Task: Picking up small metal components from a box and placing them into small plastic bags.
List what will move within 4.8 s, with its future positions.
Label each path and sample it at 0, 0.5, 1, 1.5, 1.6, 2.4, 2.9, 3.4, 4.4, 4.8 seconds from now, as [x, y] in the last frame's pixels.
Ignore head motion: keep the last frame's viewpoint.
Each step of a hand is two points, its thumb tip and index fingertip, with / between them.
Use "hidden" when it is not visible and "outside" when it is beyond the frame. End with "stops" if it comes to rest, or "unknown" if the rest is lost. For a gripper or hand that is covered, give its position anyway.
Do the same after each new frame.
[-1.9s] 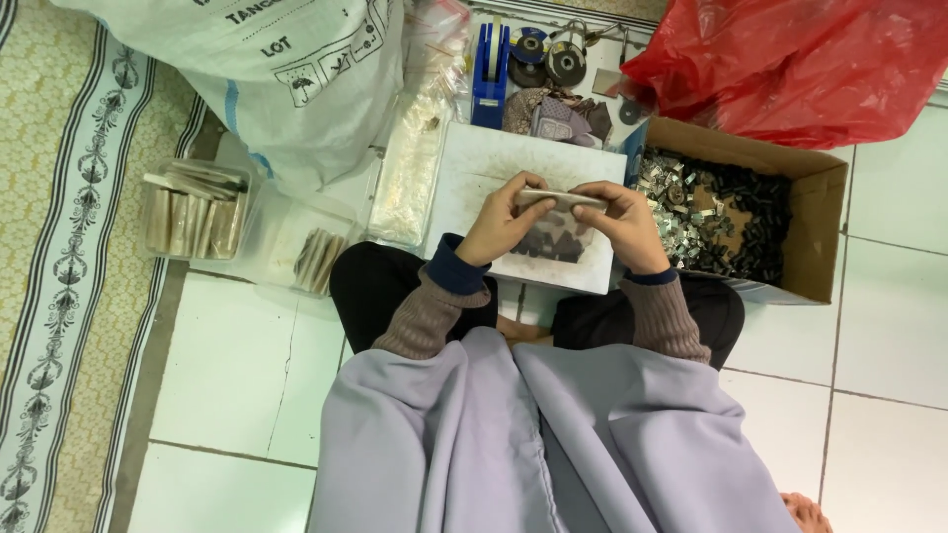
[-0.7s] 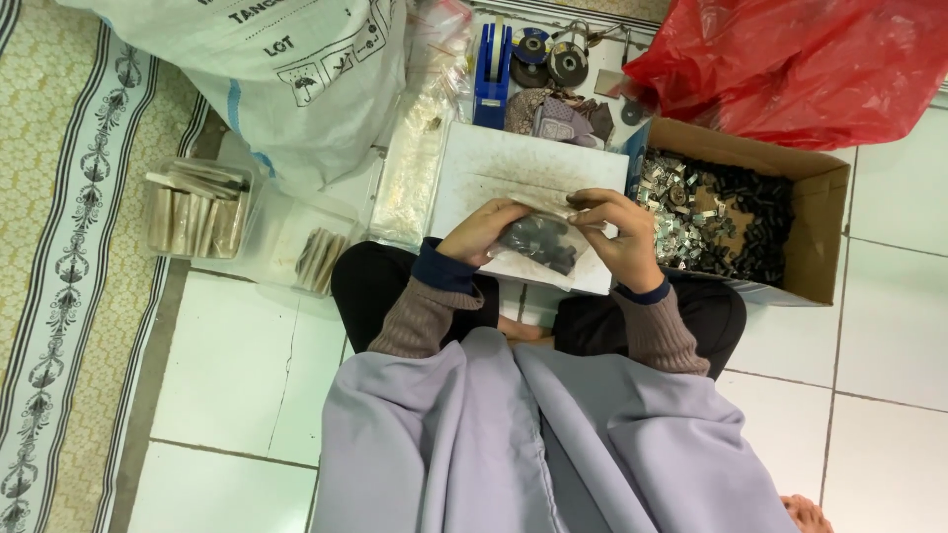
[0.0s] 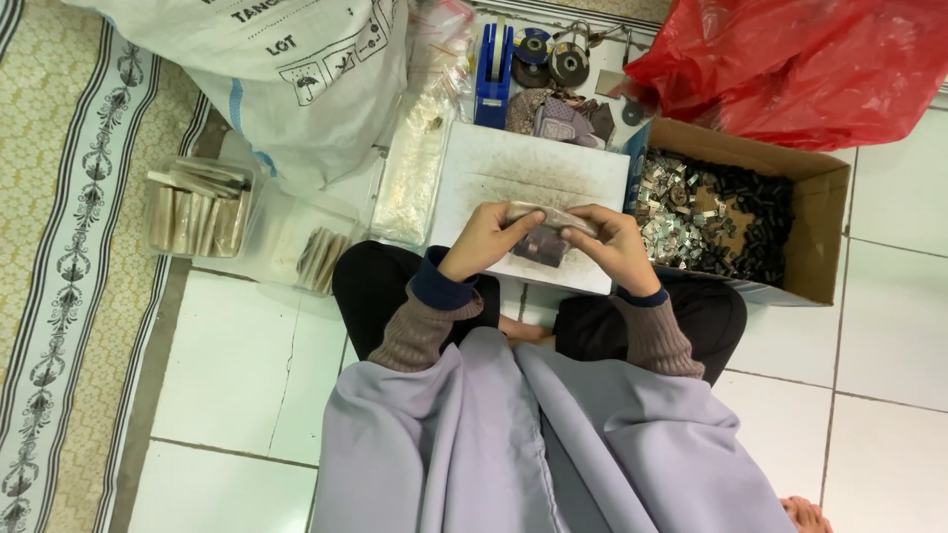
small plastic packet of dark components: [545, 234] [545, 227] [528, 224] [435, 200] [436, 201] [442, 202] [444, 203] [443, 201] [443, 203] [445, 180]
left hand: [542, 213]/[527, 242] [536, 216]/[535, 232] [519, 212]/[522, 206] [420, 187]/[425, 194] [420, 190]/[425, 196] [426, 192]/[429, 187] [427, 195]/[429, 188] [428, 194]/[431, 186] [426, 196]/[429, 188] [434, 174]/[439, 172]
right hand: [566, 234]/[563, 216] [560, 221]/[561, 214] [542, 212]/[541, 201] [519, 112]/[524, 108] [512, 101]/[520, 97] [506, 88]/[513, 94] [498, 67]/[513, 75] [495, 111]/[505, 113] [512, 129]/[525, 130] [530, 131]/[527, 134]

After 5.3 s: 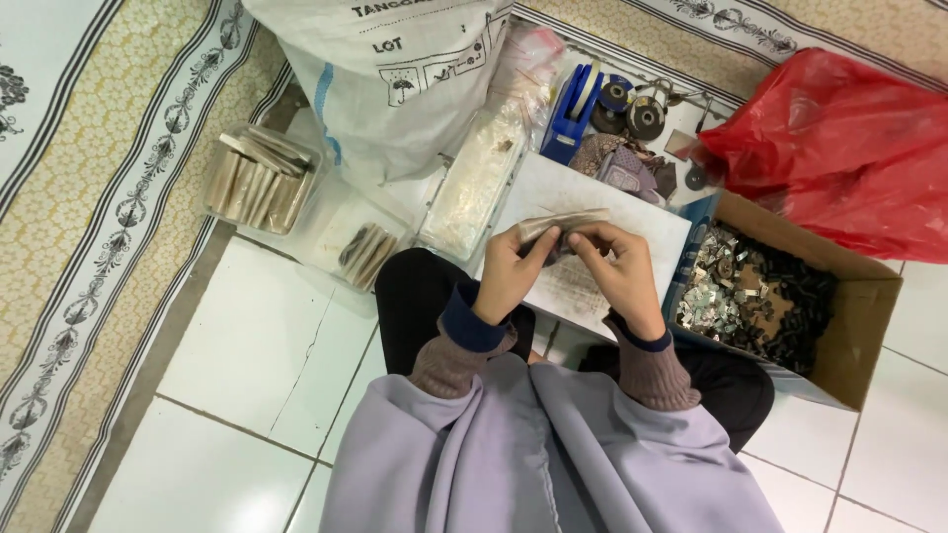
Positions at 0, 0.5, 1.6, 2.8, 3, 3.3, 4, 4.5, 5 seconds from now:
small plastic packet of dark components: [563, 231] [566, 238] [578, 263] [567, 259] [566, 254] [579, 246] [574, 246] [600, 242] [599, 238]
left hand: [554, 233]/[557, 232] [555, 239]/[560, 239] [578, 254]/[556, 263] [564, 260]/[559, 249] [569, 255]/[567, 240] [548, 225]/[550, 223] [572, 278]/[582, 230] [580, 270]/[565, 230] [570, 252]/[567, 221]
right hand: [572, 239]/[566, 239] [572, 238]/[566, 246] [583, 262]/[584, 244] [589, 251]/[585, 246] [588, 247]/[584, 246] [607, 245]/[607, 249] [596, 260]/[604, 238] [604, 261]/[609, 254] [612, 250]/[606, 238]

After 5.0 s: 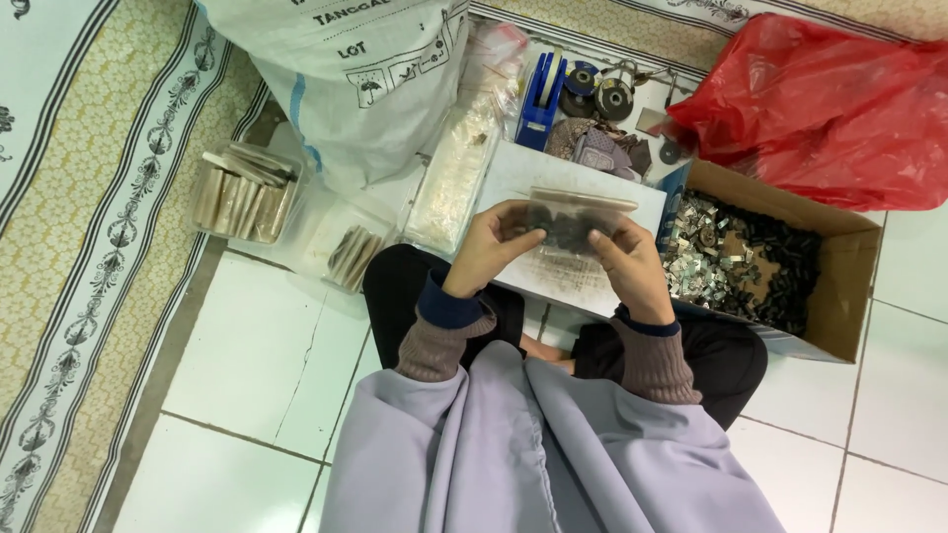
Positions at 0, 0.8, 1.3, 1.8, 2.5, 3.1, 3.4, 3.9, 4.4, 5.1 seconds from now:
small plastic packet of dark components: [575, 221] [435, 235] [342, 224] [340, 232] [342, 229] [344, 227] [351, 227] stops
left hand: [547, 237]/[542, 207] [417, 255]/[408, 241] [328, 249]/[321, 231] [332, 262]/[334, 260] [337, 239]/[325, 231] [339, 244]/[331, 240] [344, 247]/[342, 246] [344, 243]/[343, 250] [362, 249]/[339, 234] [349, 235]/[344, 230]
right hand: [588, 232]/[581, 220] [451, 243]/[444, 222] [354, 209]/[339, 200] [364, 227]/[353, 220] [355, 232]/[340, 220] [357, 214]/[350, 208] [373, 234]/[357, 216] [373, 221]/[357, 217] [375, 235]/[338, 215] [355, 231]/[337, 216]

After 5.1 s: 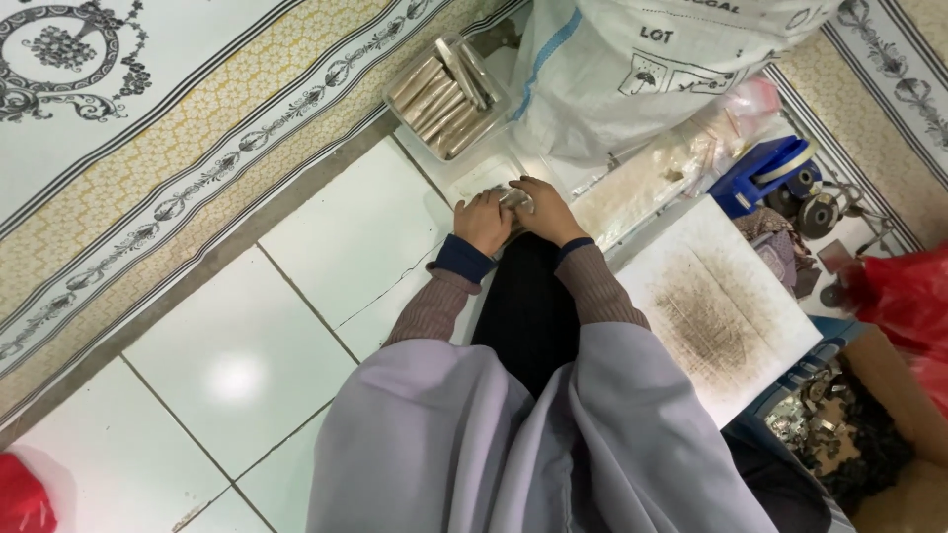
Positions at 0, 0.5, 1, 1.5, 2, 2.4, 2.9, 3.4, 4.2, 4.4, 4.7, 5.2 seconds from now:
small plastic packet of dark components: [511, 198] [468, 198] stops
small dark grey component: hidden hidden hidden hidden hidden hidden hidden [852, 487] [681, 340] [684, 337] stops
left hand: [506, 204]/[499, 194] [622, 255]/[629, 217] [785, 393]/[805, 365] [807, 457]/[818, 441] [793, 422]/[821, 420] [802, 422]/[811, 417] [808, 427]/[808, 431] [846, 402]/[857, 396] [690, 332]/[697, 307] [734, 352]/[747, 327] [814, 456]/[824, 449] [780, 455]/[787, 456]
right hand: [517, 206]/[509, 180] [652, 259]/[664, 237] [811, 420]/[831, 408] [842, 500]/[851, 499] [834, 468]/[836, 455] [817, 452]/[827, 449] [814, 451]/[822, 445] [885, 483]/[877, 479] [706, 361]/[731, 344] [802, 423]/[816, 416] [830, 503]/[839, 506] [804, 486]/[808, 488]

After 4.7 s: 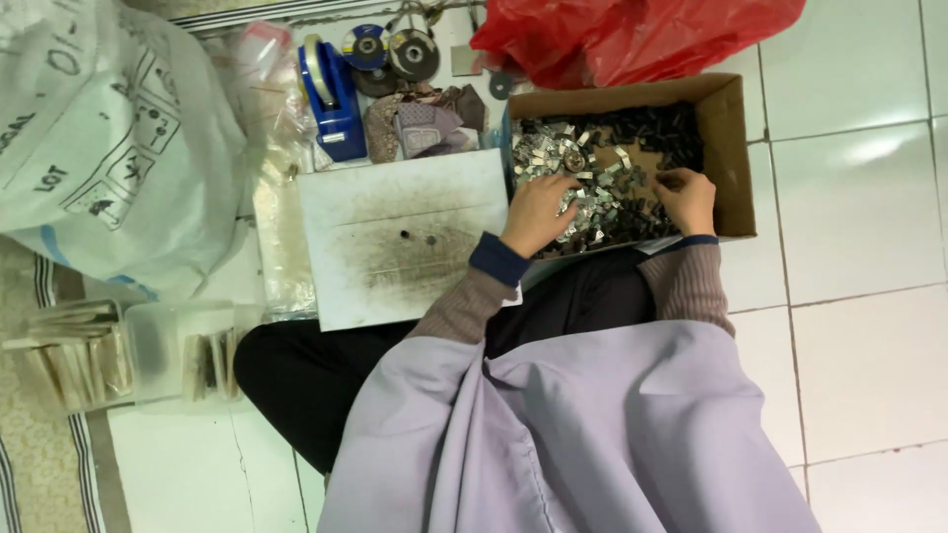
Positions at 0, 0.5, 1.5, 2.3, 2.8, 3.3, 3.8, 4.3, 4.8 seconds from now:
small black component: hidden hidden hidden [409, 241] [421, 238] [396, 226] stops
small black component: hidden hidden [663, 162] [427, 224] [419, 220] stops
left hand: [577, 200]/[579, 184] [614, 181]/[620, 175] [625, 163]/[623, 157] [413, 247]/[404, 244] [426, 241]/[414, 234] [591, 181]/[589, 167] [615, 161]/[621, 152] [624, 150]/[635, 124] [606, 134]/[618, 112]
right hand: [654, 185]/[663, 177] [641, 186]/[650, 180] [655, 163]/[664, 158] [432, 229]/[420, 219] [461, 220]/[448, 202] [640, 163]/[641, 152] [655, 160]/[655, 149] [642, 163]/[648, 151] [633, 165]/[643, 153]

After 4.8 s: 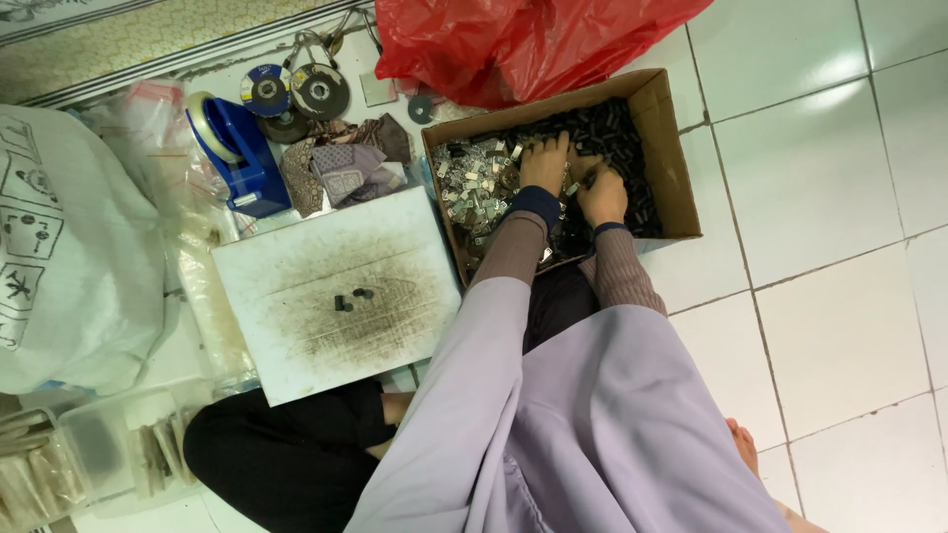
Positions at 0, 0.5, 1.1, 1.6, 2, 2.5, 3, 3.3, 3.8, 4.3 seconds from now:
small dark grey component: hidden [596, 172] [424, 269] [380, 311] [374, 313] [367, 316] stops
left hand: [554, 155]/[563, 131] [554, 154]/[544, 143] [339, 335]/[333, 320] [340, 341]/[320, 329] [355, 350]/[320, 339] [544, 239]/[541, 218] [572, 220]/[577, 219] [559, 220]/[570, 211] [559, 217]/[563, 215] [559, 204]/[561, 208]
right hand: [585, 189]/[594, 174] [589, 178]/[595, 166] [406, 302]/[402, 290] [358, 345]/[355, 331] [410, 309]/[411, 300] [602, 207]/[608, 197] [600, 220]/[603, 211] [587, 219]/[593, 213] [585, 215]/[590, 212] [582, 221]/[585, 220]

